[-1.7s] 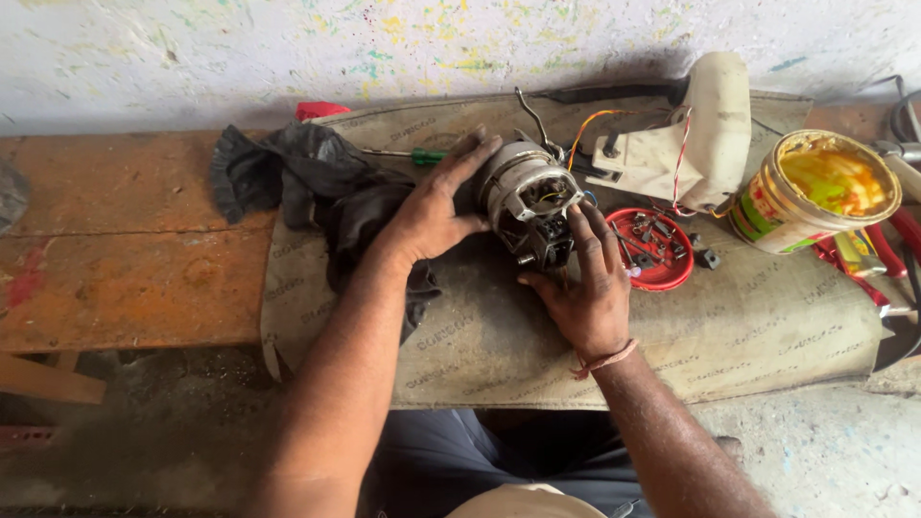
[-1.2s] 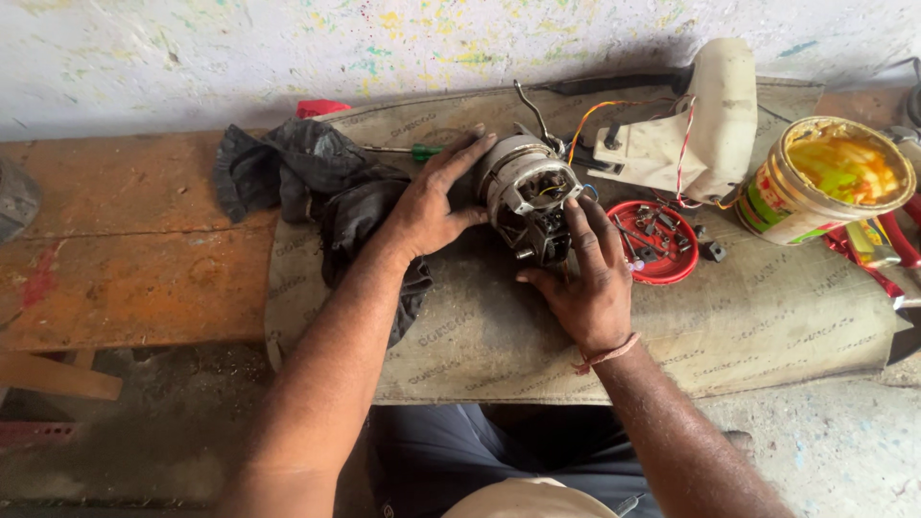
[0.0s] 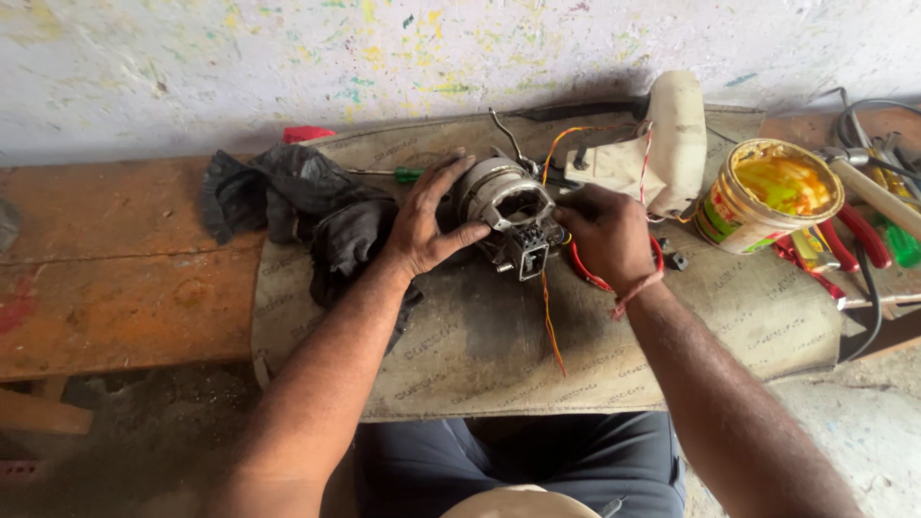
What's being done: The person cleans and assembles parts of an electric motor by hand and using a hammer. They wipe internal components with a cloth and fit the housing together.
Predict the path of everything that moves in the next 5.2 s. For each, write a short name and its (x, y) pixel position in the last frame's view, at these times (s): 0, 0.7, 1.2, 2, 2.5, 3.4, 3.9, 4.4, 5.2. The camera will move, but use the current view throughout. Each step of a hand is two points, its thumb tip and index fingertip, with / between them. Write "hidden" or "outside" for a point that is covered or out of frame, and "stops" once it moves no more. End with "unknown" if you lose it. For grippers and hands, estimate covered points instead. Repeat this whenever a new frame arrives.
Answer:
left hand: (488, 232)/(469, 159) (487, 231)/(467, 158) (532, 258)/(518, 200) (555, 247)/(518, 215) (552, 238)/(515, 208) (552, 240)/(515, 215) (548, 240)/(517, 211) (552, 244)/(529, 209) (554, 246)/(523, 207)
right hand: (560, 212)/(563, 201) (595, 208)/(611, 179) (565, 289)/(575, 266) (630, 231)/(631, 221) (571, 221)/(569, 211) (626, 207)/(625, 197) (585, 237)/(585, 225) (611, 218)/(615, 211) (563, 234)/(567, 224)

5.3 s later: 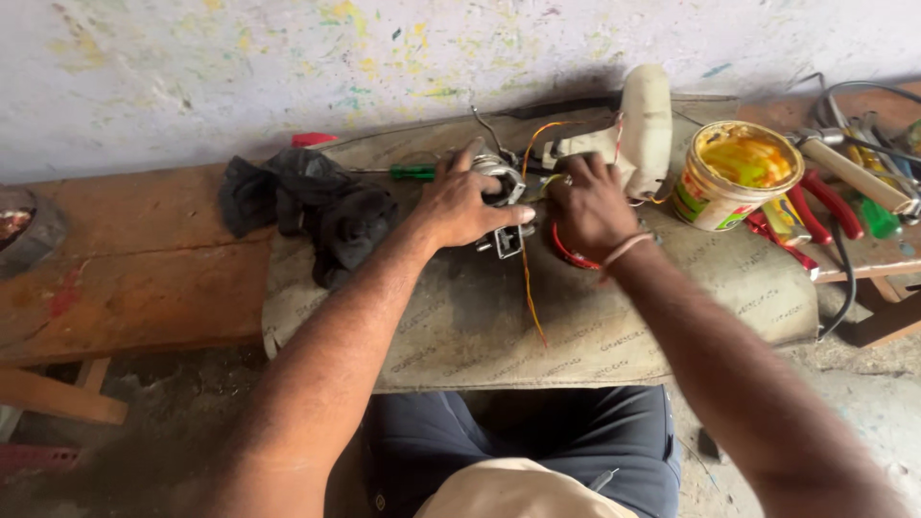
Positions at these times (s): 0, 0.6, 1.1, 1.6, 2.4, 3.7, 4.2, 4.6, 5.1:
left hand: (526, 222)/(501, 190) (529, 227)/(504, 198) (528, 227)/(501, 199) (528, 226)/(504, 199) (520, 246)/(500, 196) (520, 232)/(493, 157) (478, 234)/(440, 143) (485, 233)/(447, 149) (459, 206)/(429, 144)
right hand: (546, 212)/(550, 200) (552, 169)/(559, 170) (575, 142)/(566, 150) (614, 145)/(601, 152) (635, 149)/(651, 156) (491, 265)/(536, 191) (480, 253)/(520, 173) (485, 240)/(511, 173) (488, 235)/(511, 173)

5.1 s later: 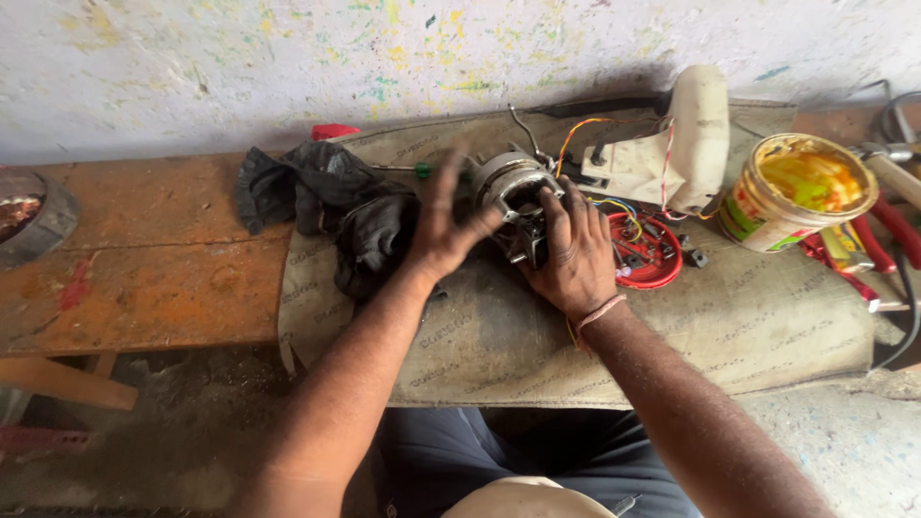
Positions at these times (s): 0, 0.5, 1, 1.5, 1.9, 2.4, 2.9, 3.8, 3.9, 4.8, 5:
metal electric motor with wires: (517, 201) (518, 198) (515, 143) (498, 131) (502, 130) (505, 129) (495, 115) (497, 118) (496, 119) (500, 125) (498, 126)
left hand: (492, 218)/(459, 145) (490, 168)/(480, 134) (459, 149)/(455, 116) (495, 181)/(447, 115) (492, 180)/(451, 116) (488, 178)/(447, 122) (480, 161)/(453, 111) (481, 166)/(453, 114) (483, 165)/(459, 114) (486, 172)/(458, 117) (485, 174)/(458, 120)
right hand: (518, 247)/(550, 184) (516, 249)/(550, 173) (502, 196)/(539, 73) (520, 138)/(518, 57) (568, 138)/(574, 125) (562, 143)/(564, 132) (569, 91)/(574, 72) (559, 105)/(558, 94) (560, 105)/(560, 95) (562, 115)/(566, 88) (536, 199)/(536, 154)

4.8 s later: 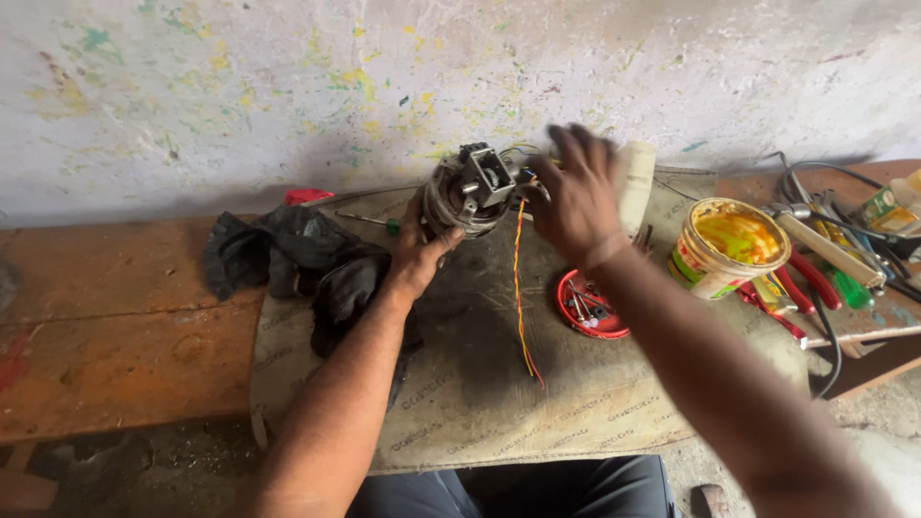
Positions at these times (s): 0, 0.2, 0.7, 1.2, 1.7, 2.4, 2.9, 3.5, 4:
right hand: (529, 183)/(530, 161) (510, 255)/(509, 216) (495, 256)/(508, 206) (495, 256)/(508, 209) (501, 257)/(508, 209) (488, 264)/(511, 208) (481, 273)/(520, 204) (481, 269)/(516, 210) (510, 249)/(509, 208)

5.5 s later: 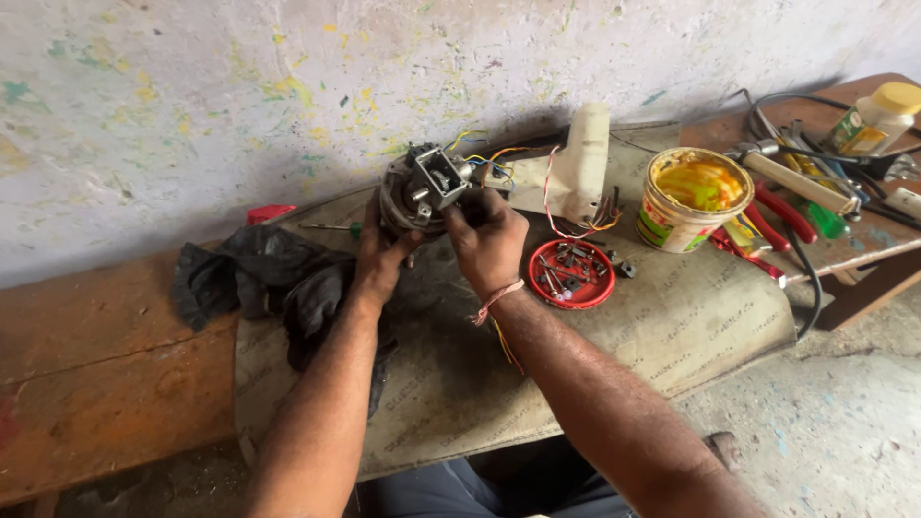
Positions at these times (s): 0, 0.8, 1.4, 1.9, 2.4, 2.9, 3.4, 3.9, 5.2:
left hand: (420, 233)/(391, 181) (422, 234)/(389, 178) (422, 233)/(391, 181) (423, 237)/(392, 182) (421, 235)/(393, 180) (419, 234)/(390, 178) (423, 235)/(393, 178) (422, 235)/(390, 179) (410, 215)/(385, 182)
right hand: (450, 206)/(459, 202) (455, 208)/(466, 204) (458, 210)/(460, 205) (457, 219)/(456, 220) (462, 240)/(472, 227) (482, 263)/(482, 249) (508, 186)/(510, 170) (488, 188)/(497, 181) (470, 154)/(466, 150)

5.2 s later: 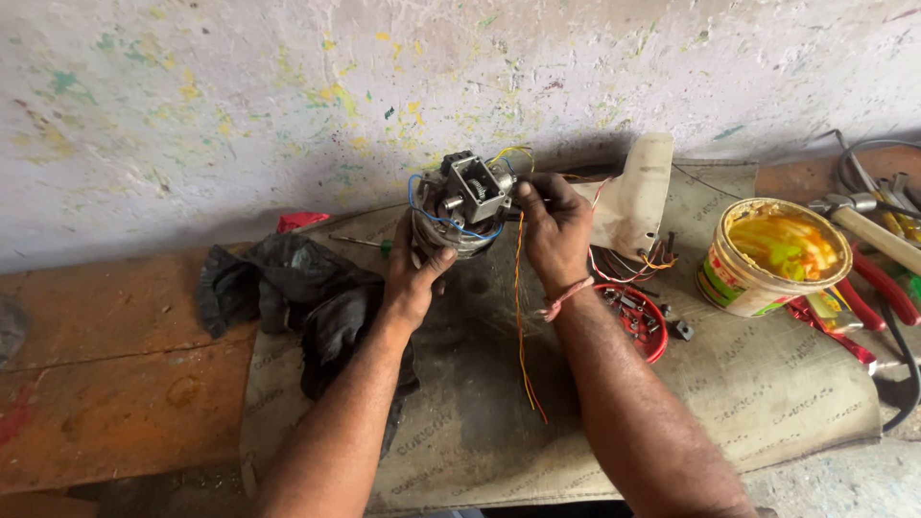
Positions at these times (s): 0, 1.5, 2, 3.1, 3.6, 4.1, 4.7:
left hand: (451, 249)/(428, 207) (454, 256)/(427, 205) (453, 257)/(429, 210) (454, 256)/(430, 209) (453, 254)/(429, 210) (456, 259)/(431, 211) (462, 264)/(427, 204)
right hand: (523, 187)/(519, 183) (513, 197)/(513, 193) (514, 198)/(518, 192) (489, 241)/(500, 168) (507, 222)/(524, 172) (506, 224)/(516, 215) (518, 269)/(517, 251)

